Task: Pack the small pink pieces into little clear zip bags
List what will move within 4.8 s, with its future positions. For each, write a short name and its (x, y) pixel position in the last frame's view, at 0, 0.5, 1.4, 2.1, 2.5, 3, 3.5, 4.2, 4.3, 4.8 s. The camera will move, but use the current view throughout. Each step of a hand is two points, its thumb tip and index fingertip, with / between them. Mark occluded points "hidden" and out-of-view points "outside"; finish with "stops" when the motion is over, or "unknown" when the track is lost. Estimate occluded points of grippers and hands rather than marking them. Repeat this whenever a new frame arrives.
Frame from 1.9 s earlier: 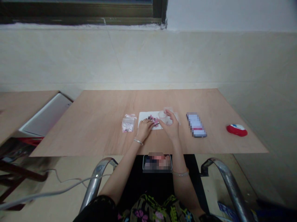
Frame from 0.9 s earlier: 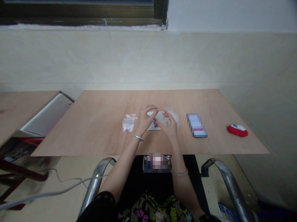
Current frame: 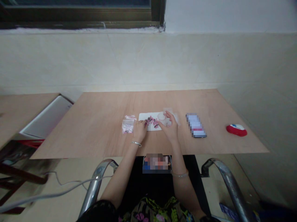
left hand: (147, 124)/(148, 123) (147, 124)/(147, 122) (150, 112)/(149, 109) (152, 114)/(152, 111) (147, 125)/(148, 122) (149, 116)/(148, 113) (160, 114)/(161, 112) (154, 126)/(154, 126) stops
right hand: (158, 121)/(165, 112) (159, 121)/(166, 112) (156, 123)/(162, 113) (155, 123)/(162, 112) (158, 121)/(165, 111) (159, 121)/(167, 110) (156, 122)/(163, 110) (162, 121)/(170, 111) stops

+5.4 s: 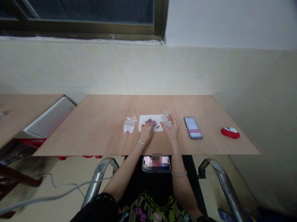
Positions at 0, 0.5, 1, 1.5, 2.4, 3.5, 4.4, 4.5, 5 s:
small clear zip bag: (167, 121) (165, 122) (163, 122) (166, 121) (165, 121) (169, 122) (166, 122) (166, 122) (160, 124)
left hand: (153, 127)/(154, 127) (154, 112)/(153, 108) (159, 117)/(160, 115) (157, 127)/(157, 128) (159, 115)/(159, 116) (158, 126)/(157, 126) (162, 121)/(161, 120) (162, 121)/(161, 119) (157, 119)/(157, 120)

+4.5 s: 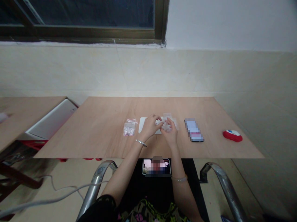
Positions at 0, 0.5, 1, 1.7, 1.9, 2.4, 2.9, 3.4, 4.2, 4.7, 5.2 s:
small clear zip bag: (166, 125) (160, 127) (160, 127) (158, 127) (160, 127) (159, 128) (160, 128) (160, 127) (158, 126) stops
left hand: (163, 123)/(162, 122) (158, 121)/(157, 122) (157, 121)/(156, 122) (155, 121)/(156, 121) (157, 122)/(158, 122) (159, 123)/(160, 123) (160, 123)/(161, 123) (161, 122)/(161, 123) (156, 122)/(157, 122) stops
right hand: (161, 127)/(167, 118) (162, 124)/(165, 117) (167, 122)/(165, 122) (166, 121)/(165, 122) (166, 121)/(165, 122) (164, 123)/(162, 123) (163, 123)/(161, 123) (163, 122)/(162, 122) (164, 123)/(163, 123) (163, 123)/(164, 123) (161, 124)/(160, 123)

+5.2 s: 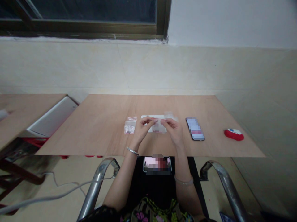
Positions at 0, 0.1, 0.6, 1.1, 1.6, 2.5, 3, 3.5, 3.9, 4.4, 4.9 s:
small clear zip bag: (158, 125) (158, 125) (137, 128) (132, 124) stops
left hand: (157, 121)/(157, 121) (157, 121)/(157, 121) (137, 119)/(136, 119) (134, 126)/(129, 120) (135, 126)/(130, 121) (135, 126)/(130, 121) (135, 126)/(130, 121) (135, 124)/(130, 119) (160, 128)/(161, 124) (170, 130)/(169, 132) (174, 127)/(176, 125)
right hand: (162, 122)/(162, 121) (162, 122)/(161, 121) (141, 120)/(141, 121) (136, 122)/(136, 118) (154, 166)/(147, 164) (157, 171)/(157, 158) (157, 173)/(157, 158) (156, 172)/(156, 158) (159, 172)/(158, 158) (175, 141)/(173, 142) (180, 125)/(177, 127)

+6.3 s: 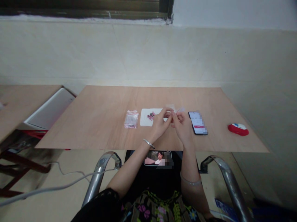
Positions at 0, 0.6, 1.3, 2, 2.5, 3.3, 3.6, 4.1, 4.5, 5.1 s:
small clear zip bag: (174, 113) (172, 111) (171, 111) (166, 112) (165, 114) (172, 112) (176, 113) (175, 113) (173, 113) (171, 115)
left hand: (172, 115)/(173, 112) (170, 113)/(168, 112) (168, 109)/(168, 109) (165, 111)/(164, 106) (163, 109)/(164, 113) (153, 108)/(154, 106) (152, 120)/(153, 118) (148, 118)/(149, 117) (150, 118)/(151, 117) (152, 118)/(151, 117)
right hand: (173, 112)/(172, 118) (172, 111)/(169, 116) (171, 112)/(169, 117) (165, 116)/(166, 99) (160, 116)/(161, 104) (165, 112)/(175, 100) (172, 112)/(185, 103) (170, 116)/(177, 109) (169, 117)/(177, 108) (166, 119)/(174, 110)

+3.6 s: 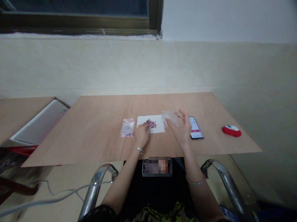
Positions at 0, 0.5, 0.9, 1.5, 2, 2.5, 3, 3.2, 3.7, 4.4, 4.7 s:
small clear zip bag: (172, 120) (170, 120) (169, 120) (167, 122) (167, 123) (162, 122) (165, 122) (168, 122) (168, 121) (164, 122) (166, 121)
left hand: (149, 127)/(150, 125) (145, 126)/(146, 124) (147, 125)/(148, 124) (149, 125)/(148, 125) (147, 125)/(147, 125) (153, 114)/(152, 111) (148, 116)/(148, 115) (145, 126)/(146, 123) (142, 124)/(144, 121) (158, 117)/(158, 114) (162, 122)/(163, 118)
right hand: (168, 119)/(179, 109) (166, 123)/(173, 116) (165, 124)/(172, 114) (163, 127)/(170, 116) (162, 126)/(169, 117) (157, 125)/(164, 114) (158, 124)/(167, 114) (161, 123)/(171, 114) (163, 124)/(172, 115) (160, 127)/(168, 115) (159, 126)/(168, 115)

